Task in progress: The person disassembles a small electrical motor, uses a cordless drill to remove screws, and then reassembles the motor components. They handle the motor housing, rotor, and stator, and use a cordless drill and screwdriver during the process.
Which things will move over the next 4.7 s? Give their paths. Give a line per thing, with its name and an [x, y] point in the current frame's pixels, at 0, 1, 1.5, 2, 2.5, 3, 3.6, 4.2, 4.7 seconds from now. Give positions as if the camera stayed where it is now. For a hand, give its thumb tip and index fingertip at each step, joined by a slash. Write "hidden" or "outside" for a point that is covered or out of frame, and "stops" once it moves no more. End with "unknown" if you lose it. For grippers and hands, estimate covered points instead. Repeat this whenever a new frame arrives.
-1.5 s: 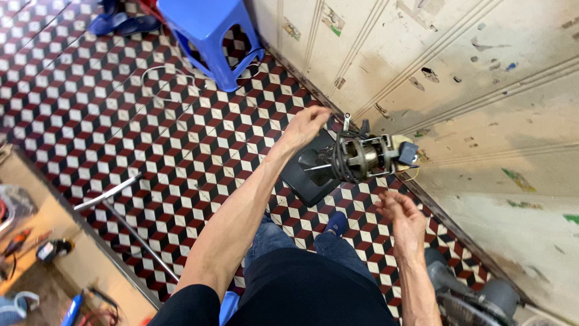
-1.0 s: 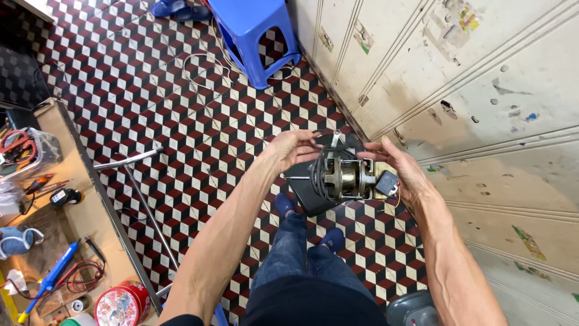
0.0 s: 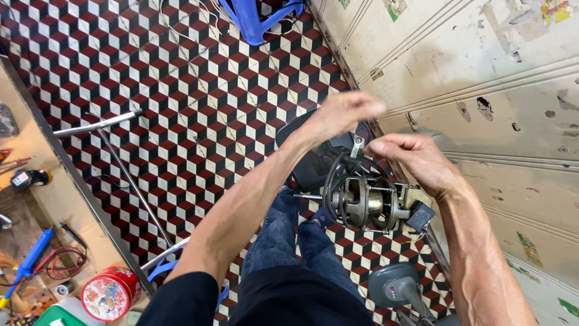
metal fan motor with capacitor and wires: [375, 203] [375, 203] [375, 211] [340, 200] [328, 203] stops
black power cord: [337, 174] [361, 168] [330, 194] [288, 166] [267, 162] [288, 177] [363, 173] [391, 161] [320, 194]
left hand: [371, 113]/[370, 116] [344, 113]/[354, 119] [473, 104]/[471, 61] [307, 208]/[296, 188] [290, 198]/[289, 186] [294, 191]/[290, 181] [358, 247]/[360, 214] [363, 282]/[368, 255] [291, 207]/[287, 185]
right hand: [379, 146]/[371, 150] [408, 149]/[406, 142] [394, 162]/[392, 155] [357, 162]/[349, 152] [329, 211]/[321, 205] [284, 251]/[287, 242] [325, 252]/[340, 236] [399, 193]/[397, 191] [313, 212]/[323, 201]

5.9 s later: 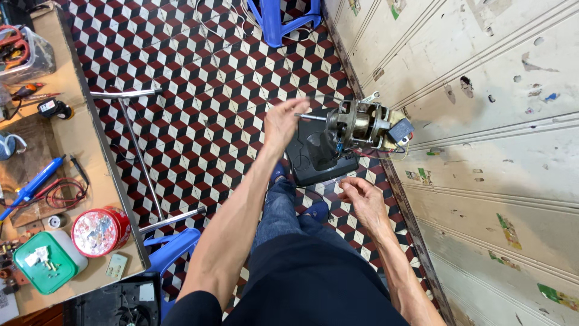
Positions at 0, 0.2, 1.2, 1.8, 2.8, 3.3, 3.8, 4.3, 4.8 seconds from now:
metal fan motor with capacitor and wires: [365, 125] [365, 125] [365, 125] [365, 125] [395, 153] [393, 149] [397, 150] [392, 154] [391, 154]
black power cord: [324, 100] [330, 89] [384, 227] stops
left hand: [305, 104]/[307, 100] [312, 89]/[313, 86] [323, 77]/[326, 64] [312, 158]/[315, 160] [386, 177]/[400, 131] [389, 173]/[395, 127] [394, 176]/[395, 128] [386, 180]/[392, 133] [387, 180]/[387, 133]
right hand: [347, 186]/[342, 184] [356, 191]/[351, 190] [384, 207]/[383, 198] [403, 210]/[406, 199] [393, 193]/[393, 181] [388, 189]/[387, 178] [388, 190]/[385, 178] [364, 179]/[371, 163] [353, 173]/[360, 152]

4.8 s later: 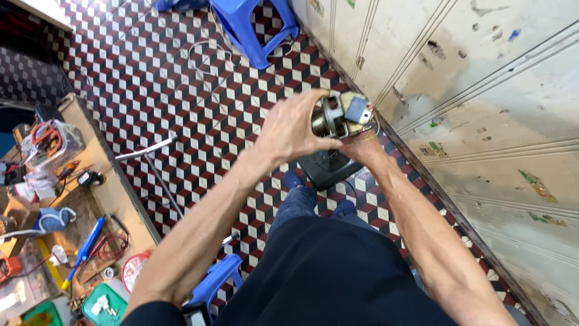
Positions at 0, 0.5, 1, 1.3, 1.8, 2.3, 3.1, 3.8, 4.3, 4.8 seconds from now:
metal fan motor with capacitor and wires: [333, 115] [316, 113] [232, 112] [196, 204] [154, 282] [112, 271] [102, 226] [106, 257] [114, 251] [113, 253]
left hand: [339, 145]/[327, 92] [328, 138]/[302, 89] [244, 131]/[218, 97] [177, 227]/[192, 199] [149, 314]/[145, 264] [127, 286]/[88, 271] [131, 220]/[81, 237] [106, 252]/[104, 268] [92, 260]/[116, 254] [83, 266]/[124, 252]
right hand: [321, 142]/[323, 116] [320, 142]/[321, 121] [319, 154]/[329, 124] [322, 207]/[334, 184] [272, 293]/[274, 271] [150, 246]/[148, 236] [106, 215]/[81, 211] [94, 238]/[77, 236] [91, 226]/[90, 227] [86, 227]/[88, 229]

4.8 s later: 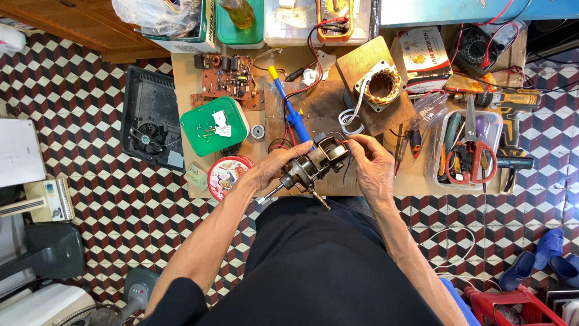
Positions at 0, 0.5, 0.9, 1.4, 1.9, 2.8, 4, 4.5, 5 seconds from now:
metal fan motor with capacitor and wires: [313, 163] [314, 164] [312, 163] [315, 165] [324, 159] [273, 176] [276, 199] [313, 133] [341, 155]
wooden block with copper-wound stator: [377, 87] [377, 87] [377, 87] [377, 87] [377, 87] [377, 87] [356, 98] [364, 100] [364, 100]
left hand: [305, 145]/[311, 166] [307, 144]/[309, 168] [303, 141]/[312, 163] [313, 145]/[314, 157] [306, 115]/[306, 101] [233, 162]/[266, 156] [232, 197]/[251, 177] [274, 119]/[304, 113] [307, 141]/[326, 131]
right hand: [351, 143]/[348, 137] [352, 142]/[349, 137] [351, 141]/[348, 136] [346, 150]/[350, 135] [340, 168]/[335, 159] [380, 150]/[384, 141] [367, 70]/[360, 82] outside [507, 140]/[522, 133]

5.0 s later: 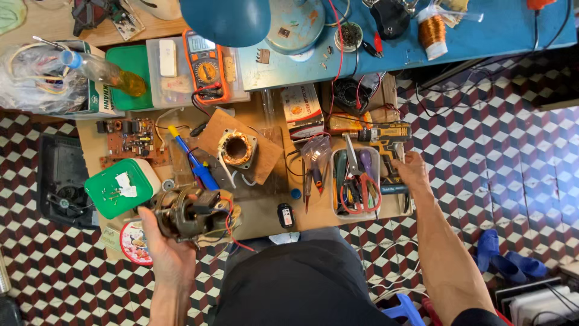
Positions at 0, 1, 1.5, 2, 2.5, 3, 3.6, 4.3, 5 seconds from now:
metal fan motor with capacitor and wires: [190, 214] [250, 200] [220, 209] [184, 219] [181, 221] [191, 230] [163, 249] [125, 259] [135, 240]
yellow and black cordless drill: [387, 143] [474, 191] [348, 199] [256, 206] [246, 201] [257, 198] [206, 235] [135, 265] [144, 260]
left hand: [140, 211]/[176, 192] [202, 196]/[237, 183] [175, 205]/[203, 205] [137, 230]/[164, 209] [131, 230]/[169, 212] [142, 237]/[173, 215] [117, 254]/[152, 237] [87, 264]/[127, 253] [99, 243]/[136, 236]
right hand: [392, 159]/[406, 151] [461, 196]/[459, 194] [348, 218]/[344, 193] [261, 222]/[259, 196] [252, 216]/[250, 196] [263, 215]/[262, 202] [213, 250]/[212, 235] [148, 271]/[156, 258] [161, 266]/[167, 253]

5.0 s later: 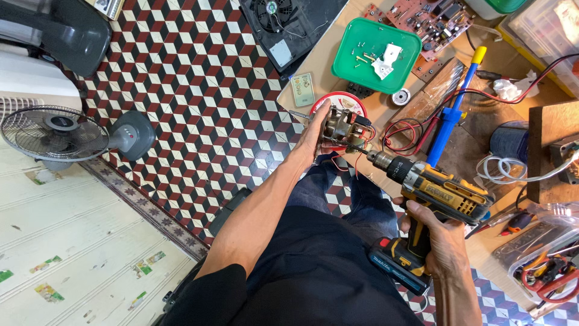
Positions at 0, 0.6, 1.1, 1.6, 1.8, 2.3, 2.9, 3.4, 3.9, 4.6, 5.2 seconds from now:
metal fan motor with capacitor and wires: [345, 129] [347, 129] [348, 127] [347, 126] [346, 126] [346, 128] [343, 128] [334, 126] [316, 124] [321, 131] [324, 131]
yellow and black cordless drill: [436, 199] [431, 199] [433, 198] [430, 196] [430, 196] [430, 197] [430, 198] [468, 226] [435, 201] [434, 193] [425, 196]
left hand: [325, 103]/[338, 123] [327, 103]/[339, 123] [328, 101]/[341, 123] [328, 98]/[340, 119] [326, 100]/[334, 114] [325, 102]/[335, 119] [324, 101]/[337, 117] [311, 100]/[331, 108] [298, 93]/[331, 104] [304, 100]/[335, 112] [308, 98]/[333, 107]
right hand: [410, 205]/[410, 193] [405, 205]/[406, 193] [408, 203]/[408, 191] [404, 201]/[405, 194] [405, 201]/[405, 194] [406, 202]/[406, 195] [405, 201]/[405, 192] [436, 227]/[439, 211] [401, 207]/[405, 201] [399, 199]/[402, 193] [395, 204]/[403, 191]

